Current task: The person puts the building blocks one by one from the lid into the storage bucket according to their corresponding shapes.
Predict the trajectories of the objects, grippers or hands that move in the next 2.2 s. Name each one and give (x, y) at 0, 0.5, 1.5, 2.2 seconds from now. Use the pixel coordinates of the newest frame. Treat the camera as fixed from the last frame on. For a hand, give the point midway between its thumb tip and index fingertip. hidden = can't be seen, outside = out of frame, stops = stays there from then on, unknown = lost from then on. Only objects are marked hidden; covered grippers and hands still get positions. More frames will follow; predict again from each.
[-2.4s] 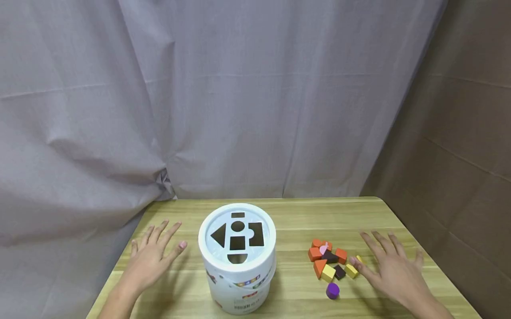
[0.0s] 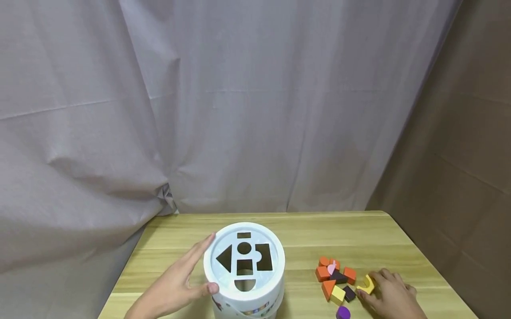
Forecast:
yellow arch block: (367, 287) (369, 272) (335, 255) (305, 248)
right hand: (369, 282) (371, 269) (339, 254) (312, 247)

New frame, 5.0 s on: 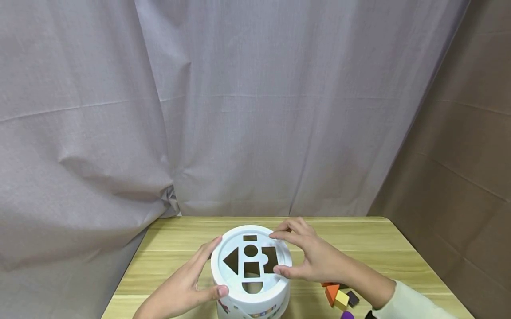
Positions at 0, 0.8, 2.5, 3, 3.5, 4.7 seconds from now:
right hand: (280, 252) (319, 249) (347, 307) unknown

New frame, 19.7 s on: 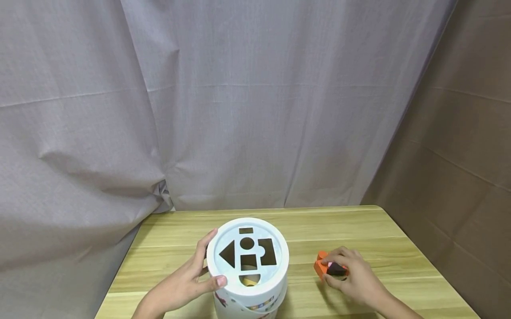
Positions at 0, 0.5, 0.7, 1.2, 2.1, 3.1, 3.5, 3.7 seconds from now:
orange triangular block: (320, 269) (312, 254) (306, 248) (285, 243) (249, 246) (228, 252) hidden hidden
right hand: (329, 271) (322, 257) (318, 246) (300, 236) (263, 242) (242, 250) (241, 246) unknown

